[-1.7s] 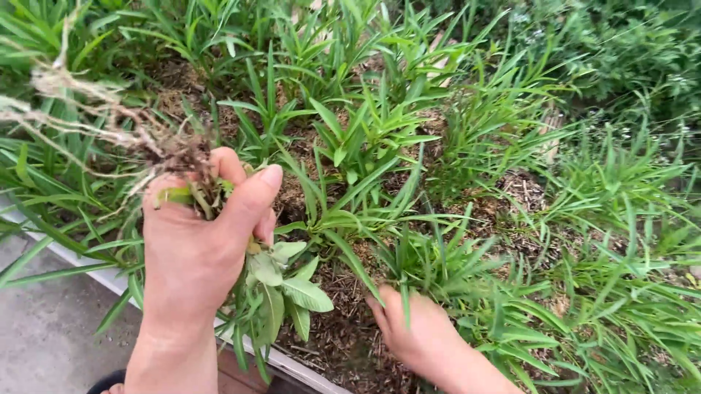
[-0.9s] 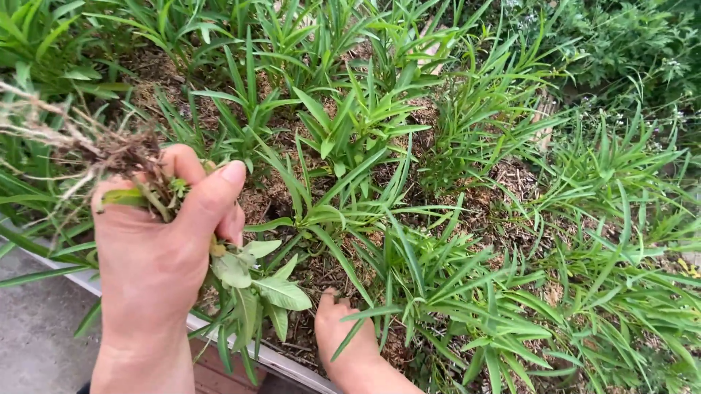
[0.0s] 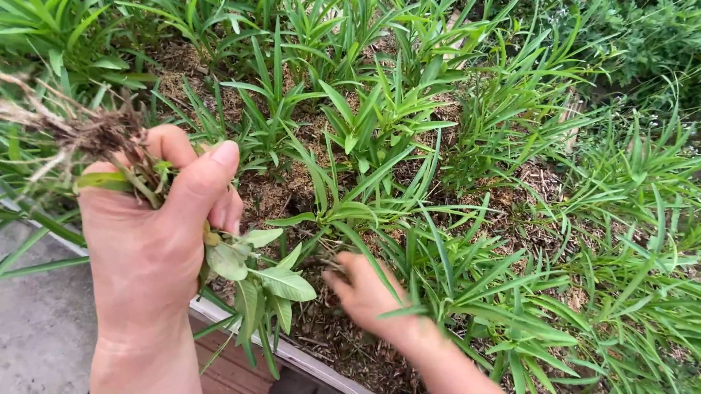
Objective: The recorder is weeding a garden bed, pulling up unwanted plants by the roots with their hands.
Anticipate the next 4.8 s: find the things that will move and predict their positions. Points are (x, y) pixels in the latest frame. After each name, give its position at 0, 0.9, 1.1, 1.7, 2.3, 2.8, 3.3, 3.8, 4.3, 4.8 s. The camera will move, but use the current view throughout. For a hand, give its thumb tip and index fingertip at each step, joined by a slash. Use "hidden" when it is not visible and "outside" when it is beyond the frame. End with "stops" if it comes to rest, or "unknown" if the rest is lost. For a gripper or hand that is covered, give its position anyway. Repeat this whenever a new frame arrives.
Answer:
bunch of uprooted weeds: (156, 188) (401, 184) (395, 171) outside outside outside outside (68, 44) (103, 33) (151, 77)
left hand: (224, 151)/(196, 196) (429, 157)/(443, 169) (408, 141)/(432, 164) outside outside outside outside (147, 50)/(148, 47) (169, 32)/(171, 31) (200, 86)/(205, 86)
right hand: (325, 278)/(340, 279) (522, 174)/(425, 132) (538, 166)/(420, 136) (396, 137)/(370, 152) (320, 253)/(304, 228) (331, 252)/(331, 247) (326, 263)/(326, 249) (326, 221)/(330, 218) (362, 178)/(371, 177) (196, 29)/(190, 30)

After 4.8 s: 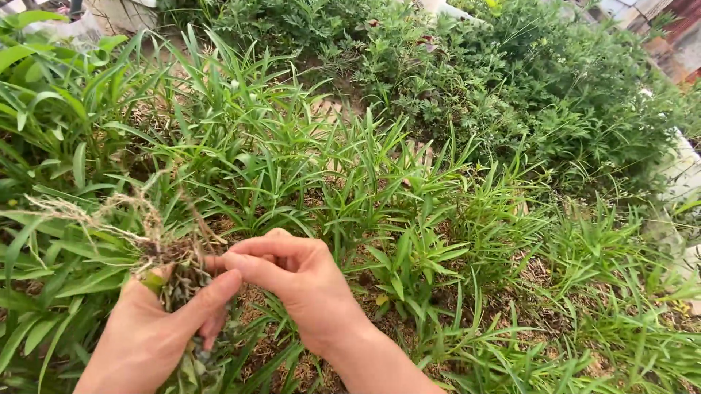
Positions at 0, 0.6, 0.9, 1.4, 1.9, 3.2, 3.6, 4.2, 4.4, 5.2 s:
bunch of uprooted weeds: (184, 290) outside outside outside outside (149, 281) (329, 292) (285, 306) (293, 302) (135, 171)
left hand: (228, 283)/(229, 278) outside outside outside outside (195, 242)/(227, 255) (341, 257)/(355, 281) (318, 276)/(322, 318) (331, 266)/(324, 305) (211, 123)/(225, 164)
right hand: (241, 263)/(229, 257) (429, 175)/(416, 181) (316, 245)/(316, 244) (336, 239)/(330, 237) (331, 231)/(322, 216) (356, 228)/(355, 215) (375, 288)/(355, 264) (503, 340)/(522, 337) (514, 345)/(536, 342) (535, 255)/(536, 254)

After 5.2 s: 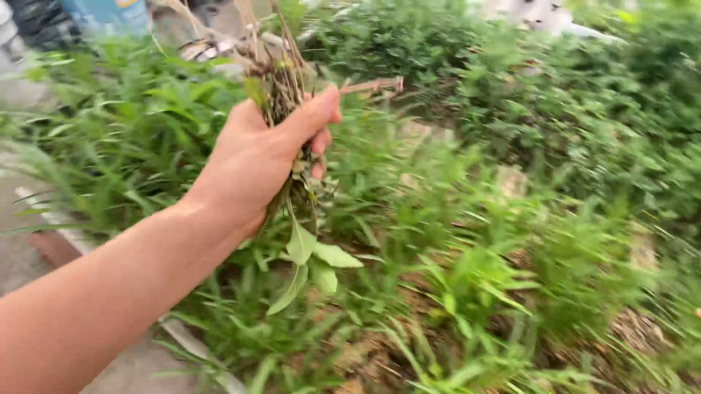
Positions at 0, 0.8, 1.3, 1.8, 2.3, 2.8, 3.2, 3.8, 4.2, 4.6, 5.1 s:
bunch of uprooted weeds: (287, 126) (41, 199) outside outside (4, 208) (25, 207) (55, 203) (118, 187) (158, 183) (176, 200) (197, 201)
left hand: (327, 100)/(330, 129) (53, 171)/(65, 180) outside/(2, 208) outside/(8, 191) outside/(19, 180) (23, 178)/(45, 187) (65, 175)/(81, 185) (144, 164)/(155, 172) (185, 162)/(199, 168) (194, 178)/(210, 187) (210, 177)/(221, 186)
right hand: (649, 301)/(652, 300) (232, 217)/(236, 213) (280, 216)/(281, 221) (273, 245)/(272, 233) (287, 223)/(280, 201) (292, 214)/(286, 199) (294, 227)/(298, 229) (283, 230)/(292, 231) (297, 151)/(308, 167) (316, 174)/(325, 182) (234, 173)/(230, 169)

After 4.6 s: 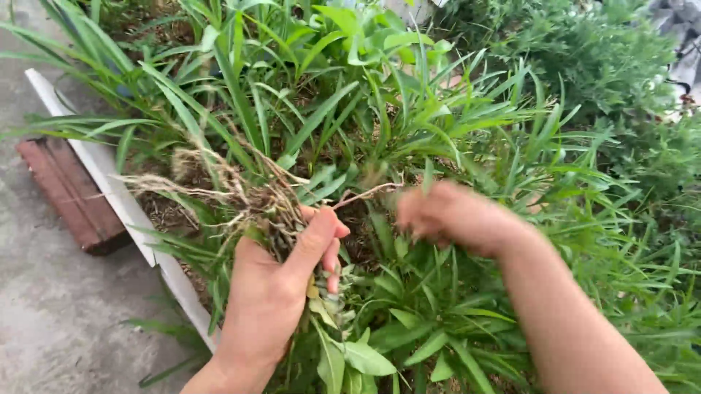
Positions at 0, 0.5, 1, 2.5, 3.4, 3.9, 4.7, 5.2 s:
bunch of uprooted weeds: (287, 241) (292, 223) (269, 227) (275, 216) (291, 222) (294, 218) (287, 217) (307, 225)
left hand: (323, 215)/(337, 229) (322, 196)/(326, 206) (288, 198)/(296, 229) (308, 199)/(306, 199) (313, 214)/(304, 206) (317, 213)/(302, 187) (312, 209)/(293, 188) (336, 207)/(336, 204)
right hand: (421, 198)/(422, 206) (358, 202)/(345, 185) (374, 226)/(374, 228) (363, 172)/(367, 166) (349, 194)/(340, 190) (351, 187)/(352, 190) (373, 154)/(372, 149) (347, 207)/(346, 201)

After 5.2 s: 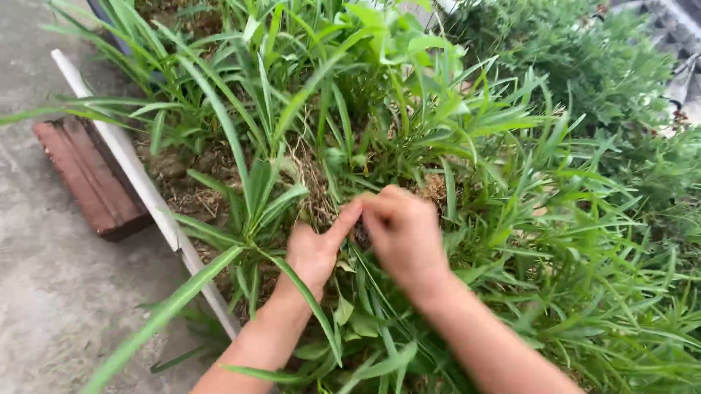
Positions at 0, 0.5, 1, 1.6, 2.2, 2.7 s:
bunch of uprooted weeds: (326, 224) (339, 203) (324, 200) (316, 206) (344, 225) (377, 204)
left hand: (356, 209)/(355, 205) (358, 189)/(347, 202) (347, 178)/(351, 201) (332, 178)/(343, 190) (380, 230)/(374, 218) (415, 198)/(414, 208)
right hand: (367, 209)/(366, 202) (378, 148)/(373, 153) (369, 176)/(374, 175) (392, 183)/(390, 186) (378, 230)/(368, 226) (389, 294)/(376, 264)

